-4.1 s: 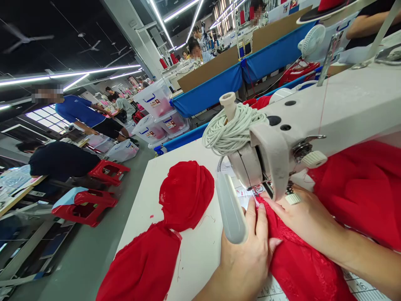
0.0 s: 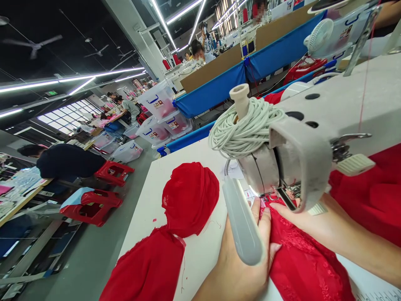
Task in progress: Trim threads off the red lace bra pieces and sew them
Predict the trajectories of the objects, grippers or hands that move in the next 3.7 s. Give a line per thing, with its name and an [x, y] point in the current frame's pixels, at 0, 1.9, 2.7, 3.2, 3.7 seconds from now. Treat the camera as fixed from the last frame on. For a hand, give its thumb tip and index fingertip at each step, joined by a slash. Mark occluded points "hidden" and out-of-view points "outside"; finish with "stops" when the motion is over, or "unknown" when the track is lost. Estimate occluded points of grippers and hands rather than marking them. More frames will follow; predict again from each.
red lace bra piece: [306, 261] [312, 269] [317, 277] stops
left hand: [274, 243]/[267, 210] [293, 254]/[271, 213] [290, 257]/[272, 211] [293, 258]/[273, 210] [298, 260]/[270, 211]
right hand: [274, 198]/[275, 207] [286, 205]/[284, 213] [287, 200]/[282, 211] [287, 201]/[285, 212] [285, 198]/[284, 210]

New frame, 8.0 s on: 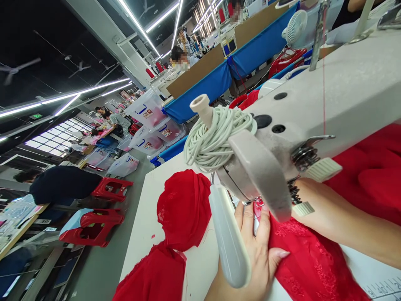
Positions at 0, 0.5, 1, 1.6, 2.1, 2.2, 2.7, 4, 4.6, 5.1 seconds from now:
red lace bra piece: [311, 261] [313, 261] [312, 260] [312, 260] [311, 259] [309, 260] outside outside outside outside
left hand: [283, 253]/[265, 207] [283, 253]/[264, 206] [284, 253]/[264, 207] [284, 252]/[264, 206] [288, 252]/[265, 207] [286, 252]/[265, 208] [267, 298]/[253, 245] outside outside outside

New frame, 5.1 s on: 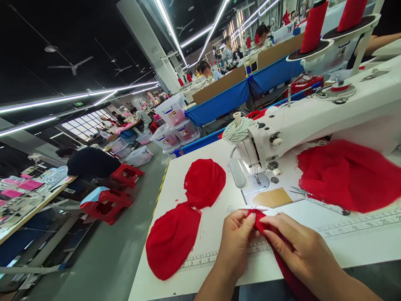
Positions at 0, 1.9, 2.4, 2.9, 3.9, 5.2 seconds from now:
red lace bra piece: [281, 251] [285, 253] [285, 260] stops
red-handled thread snips: [321, 201] [309, 216] [288, 228] [296, 220] [294, 213] [287, 217]
white paper strip: hidden [256, 208] [254, 210] [265, 210] [267, 213] hidden
left hand: [261, 212]/[262, 218] [262, 212]/[253, 204] [268, 215]/[237, 194] [264, 217]/[261, 205] [267, 230]/[264, 207] [274, 223]/[271, 219]
right hand: [268, 230]/[261, 225] [319, 210]/[306, 210] [279, 224]/[272, 225] [281, 218]/[287, 234] [278, 215]/[276, 211] [271, 218]/[267, 221]

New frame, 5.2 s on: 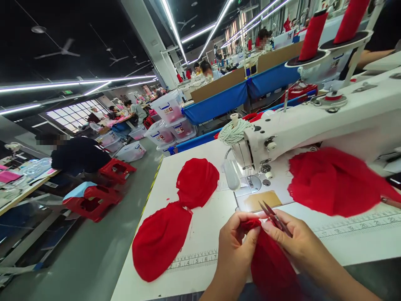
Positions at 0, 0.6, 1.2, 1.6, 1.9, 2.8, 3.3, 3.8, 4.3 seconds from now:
red lace bra piece: [271, 263] [282, 258] [278, 263] [284, 260] [287, 255] [285, 262] [283, 259] [278, 262] [282, 256]
red-handled thread snips: [276, 220] [283, 214] [276, 214] [280, 209] [281, 203] [274, 240] [280, 220] [276, 228] [284, 219]
left hand: [263, 226]/[261, 221] [272, 217]/[264, 220] [261, 217]/[262, 220] [262, 215]/[265, 214] [259, 215]/[262, 213] [257, 211]/[260, 219] [265, 217]/[268, 213] [265, 219]/[266, 220] [260, 216]/[263, 217]
right hand: [260, 221]/[257, 223] [266, 217]/[265, 220] [263, 221]/[264, 224] [267, 212]/[266, 214] [269, 206]/[269, 210] [279, 228]/[264, 225] [268, 217]/[265, 218] [268, 223]/[263, 223] [279, 221]/[269, 207]

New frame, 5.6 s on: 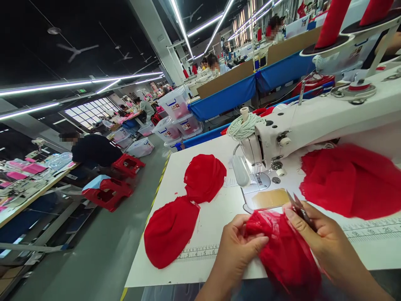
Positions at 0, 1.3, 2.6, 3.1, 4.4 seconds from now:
red lace bra piece: [285, 253] [275, 265] [336, 273] outside hidden
left hand: [272, 232]/[265, 222] [269, 224]/[262, 228] [335, 271]/[321, 271] [376, 236]/[345, 234] [165, 221]/[171, 213]
right hand: [283, 210]/[284, 221] [268, 221]/[268, 231] [367, 258]/[328, 241] outside/[377, 199] unknown

